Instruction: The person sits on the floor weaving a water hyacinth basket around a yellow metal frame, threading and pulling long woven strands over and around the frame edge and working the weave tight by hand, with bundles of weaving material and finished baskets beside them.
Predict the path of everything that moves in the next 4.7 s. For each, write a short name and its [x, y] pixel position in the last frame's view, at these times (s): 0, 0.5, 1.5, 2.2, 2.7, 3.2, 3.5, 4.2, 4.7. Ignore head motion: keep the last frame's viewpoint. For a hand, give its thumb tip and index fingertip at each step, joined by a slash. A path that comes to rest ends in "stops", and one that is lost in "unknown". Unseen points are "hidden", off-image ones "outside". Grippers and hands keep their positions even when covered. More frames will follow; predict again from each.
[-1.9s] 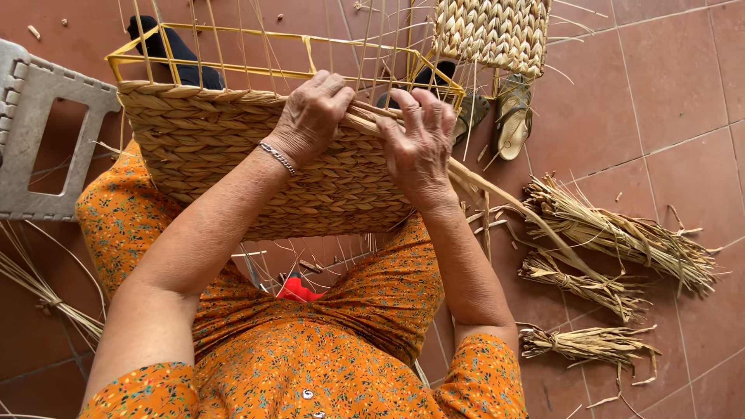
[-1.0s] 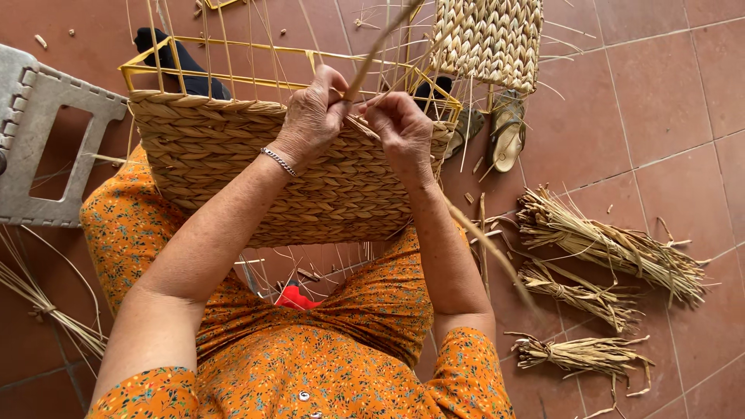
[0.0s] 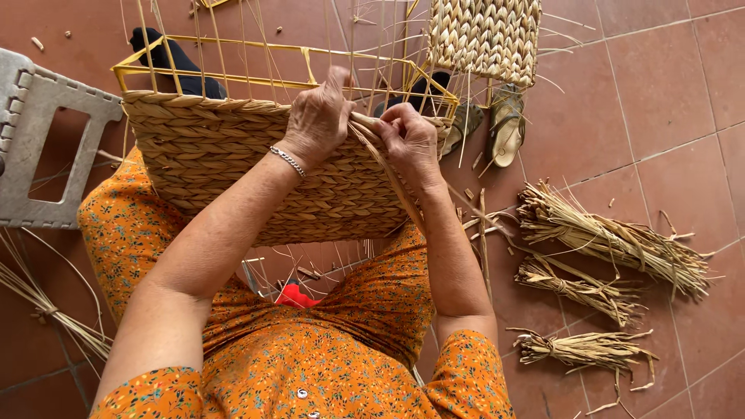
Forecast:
short water hyacinth strand: [466, 204] [484, 181] hidden hidden hidden hidden hidden hidden hidden
long water hyacinth strand: [402, 192] [486, 237] [386, 29] [542, 145] [520, 177] [543, 166] [548, 172] [397, 28] [520, 63]
left hand: [348, 97]/[346, 86] [361, 117]/[364, 109] [356, 96]/[353, 93] [367, 118]/[371, 108] [364, 106]/[361, 104] [375, 103]/[376, 100] [372, 121]/[381, 104] [370, 99]/[366, 92] [384, 105]/[382, 106]
right hand: [375, 121]/[385, 121] [387, 149]/[388, 134] [364, 90]/[373, 78] [373, 114]/[380, 105] [383, 112]/[401, 119] [382, 143]/[403, 139] [401, 134]/[406, 133] [396, 82]/[409, 51] [385, 118]/[386, 109]

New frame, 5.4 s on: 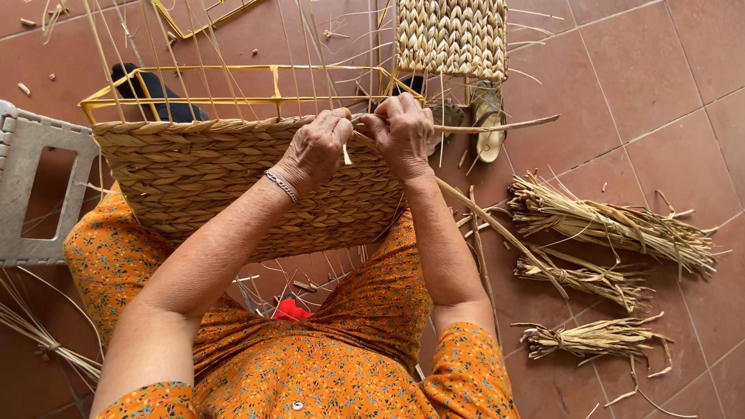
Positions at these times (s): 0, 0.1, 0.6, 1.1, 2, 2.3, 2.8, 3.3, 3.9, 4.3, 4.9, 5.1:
partly woven basket on yellow metal frame: [250, 175] [251, 174] [249, 175] [273, 161] [254, 171] [254, 172] [253, 173] [263, 177] [275, 174] [249, 170] stops
short water hyacinth strand: [495, 127] [496, 129] [471, 170] [504, 134] [475, 165] [473, 167] [475, 177] [424, 158] [408, 153] [391, 151] [390, 160] [389, 164]
long water hyacinth strand: [495, 227] [492, 229] [489, 224] [552, 165] [429, 45] [528, 103] [542, 147] [498, 169] [490, 174] [484, 172] [534, 163] [506, 183]
left hand: [343, 131]/[345, 128] [341, 123]/[344, 123] [351, 104]/[357, 94] [376, 130]/[377, 121] [361, 106]/[360, 102] [369, 119]/[367, 115] [357, 127]/[358, 128] [271, 103]/[263, 77] [111, 122]/[127, 132] [85, 117]/[52, 104] [353, 111]/[350, 117] [353, 111]/[348, 111]
right hand: [363, 116]/[380, 116] [363, 118]/[379, 120] [378, 125]/[382, 121] [412, 121]/[407, 114] [369, 117]/[369, 111] [367, 122]/[367, 111] [380, 115]/[402, 110] [400, 123]/[420, 126] [406, 118]/[421, 124] [392, 115]/[410, 123] [403, 128]/[413, 128] [401, 135]/[407, 140]

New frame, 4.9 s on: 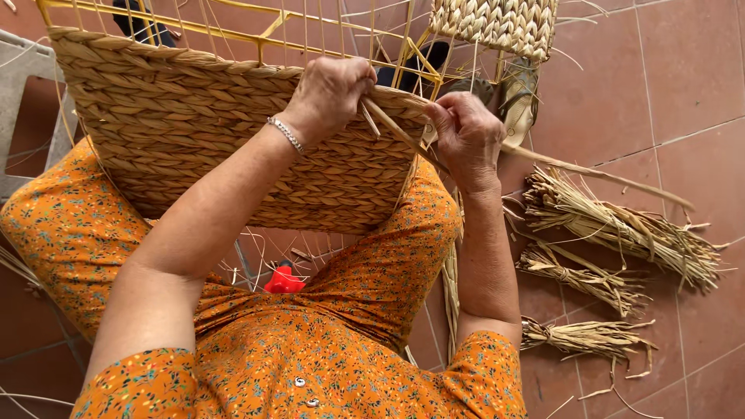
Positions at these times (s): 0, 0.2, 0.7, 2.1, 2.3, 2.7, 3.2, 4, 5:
partly woven basket on yellow metal frame: [244, 130] [247, 134] [242, 133] [228, 133] [228, 133] [235, 132] [246, 144] [267, 149] [234, 131]
short water hyacinth strand: [407, 140] [406, 142] [418, 132] [500, 92] [520, 81] [511, 103] [420, 132] [431, 110] [506, 128]
long water hyacinth strand: [570, 166] [533, 183] [560, 175] [537, 229] [542, 222] [538, 229] [473, 199] [427, 178] [504, 233]
left hand: [373, 77]/[368, 84] [373, 77]/[367, 76] [378, 109]/[377, 99] [380, 110]/[381, 96] [385, 99]/[382, 91] [372, 112]/[370, 110] [370, 89]/[378, 83] [360, 94]/[361, 98] [371, 119]/[371, 115]
right hand: [428, 105]/[440, 107] [424, 113]/[430, 119] [419, 140]/[431, 137] [372, 109]/[371, 100] [394, 87]/[408, 68] [391, 94]/[417, 104] [470, 146]/[470, 151] [461, 206]/[465, 195] [393, 102]/[405, 105]

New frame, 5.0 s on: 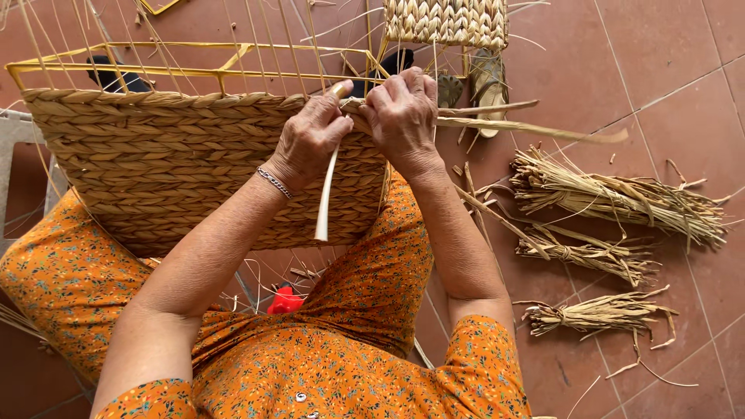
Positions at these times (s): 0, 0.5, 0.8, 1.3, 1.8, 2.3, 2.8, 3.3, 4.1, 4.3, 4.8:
short water hyacinth strand: [477, 111] [480, 131] [484, 109] [480, 110] [477, 110] [490, 145] [482, 158] [482, 164] [441, 66] [430, 39] [416, 38]
long water hyacinth strand: [495, 215] [506, 215] [525, 215] [559, 37] [373, 17] [566, 49] [550, 101] [538, 137] [548, 130] [538, 133] [534, 138]
long pale water hyacinth strand: [512, 126] [510, 159] [520, 130] [510, 129] [508, 141] [516, 189] [508, 220] [508, 211] [594, 99] [417, 29] [387, 31]
left hand: [343, 125]/[343, 120] [351, 91]/[346, 68] [352, 89]/[356, 84] [360, 103]/[365, 98] [355, 81]/[346, 65] [374, 101]/[371, 96] [369, 94]/[361, 95] [379, 100]/[383, 88] [382, 105]/[380, 105] [380, 90]/[373, 89] [375, 89]/[369, 81]
right hand: [363, 105]/[375, 106] [386, 110]/[393, 109] [385, 141]/[404, 129] [419, 82]/[419, 72] [382, 75]/[381, 64] [394, 85]/[398, 72] [387, 101]/[412, 111] [395, 142]/[415, 128] [429, 110]/[426, 100] [425, 96]/[425, 87] [413, 90]/[421, 93]

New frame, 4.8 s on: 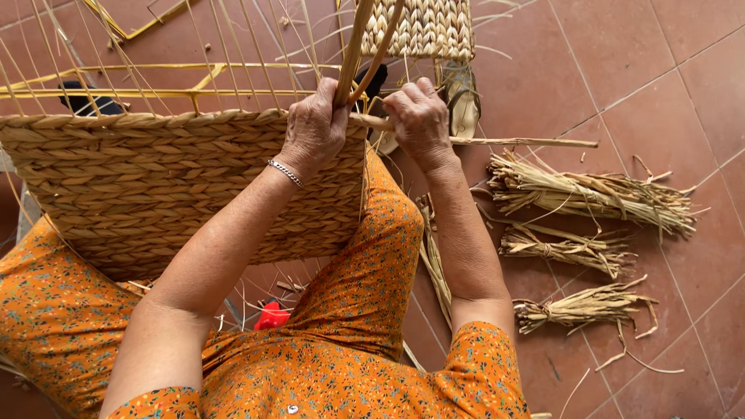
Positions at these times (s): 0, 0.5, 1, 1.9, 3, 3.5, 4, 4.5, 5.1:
partly woven basket on yellow metal frame: [184, 175] [185, 174] [187, 174] [190, 177] [188, 176] [197, 167] [199, 166] [190, 171] [190, 171]
short water hyacinth strand: [382, 52] [392, 46] [381, 51] [365, 59] hidden hidden hidden [408, 107] [409, 116]
long water hyacinth strand: [501, 141] [481, 205] [472, 180] [468, 175] [475, 195] [433, 168] [392, 141] stops
long pale water hyacinth strand: [354, 47] [366, 44] [400, 44] [348, 32] [272, 29] [169, 107] [333, 96] [336, 96] [392, 102]
left hand: [347, 102]/[340, 94] [350, 102]/[337, 81] [354, 108]/[358, 93] [354, 134]/[346, 129] [349, 89]/[350, 84] [333, 88]/[337, 78] [317, 101]/[316, 69] [226, 119]/[204, 96] [334, 139]/[340, 123]
right hand: [385, 101]/[392, 104] [390, 128]/[384, 114] [374, 102]/[374, 87] [361, 102]/[369, 91] [368, 111]/[362, 99] [391, 98]/[378, 81] [439, 80]/[431, 78] [457, 89]/[455, 83] [477, 108]/[462, 106]

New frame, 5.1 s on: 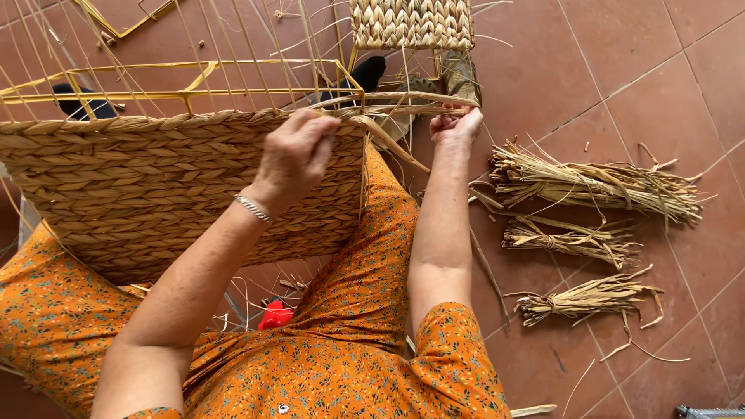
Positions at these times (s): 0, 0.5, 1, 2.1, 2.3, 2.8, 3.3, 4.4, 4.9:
short water hyacinth strand: [407, 109] [425, 109] [420, 117] hidden hidden [418, 87] [321, 68] [298, 87] [294, 93]
long water hyacinth strand: [396, 149] hidden hidden [402, 177] [402, 172] [400, 166] [399, 161] hidden hidden
long pale water hyacinth strand: [390, 97] [415, 95] [422, 97] [554, 161] [563, 66] [569, 37] [372, 158] [321, 204] [324, 200]
left hand: [330, 136]/[335, 120] [365, 150]/[377, 129] [364, 149]/[371, 140] [368, 111]/[369, 97] [369, 97]/[362, 93] [375, 101]/[385, 87] [356, 76]/[359, 92] [339, 101]/[344, 96] [334, 98]/[338, 99]
right hand: [477, 100]/[462, 98] [489, 101]/[479, 97] [495, 112]/[486, 105] [378, 117]/[383, 106] [380, 118]/[390, 100] [385, 122]/[387, 121] [413, 132]/[413, 144] [364, 104]/[371, 101] [380, 101]/[378, 104]

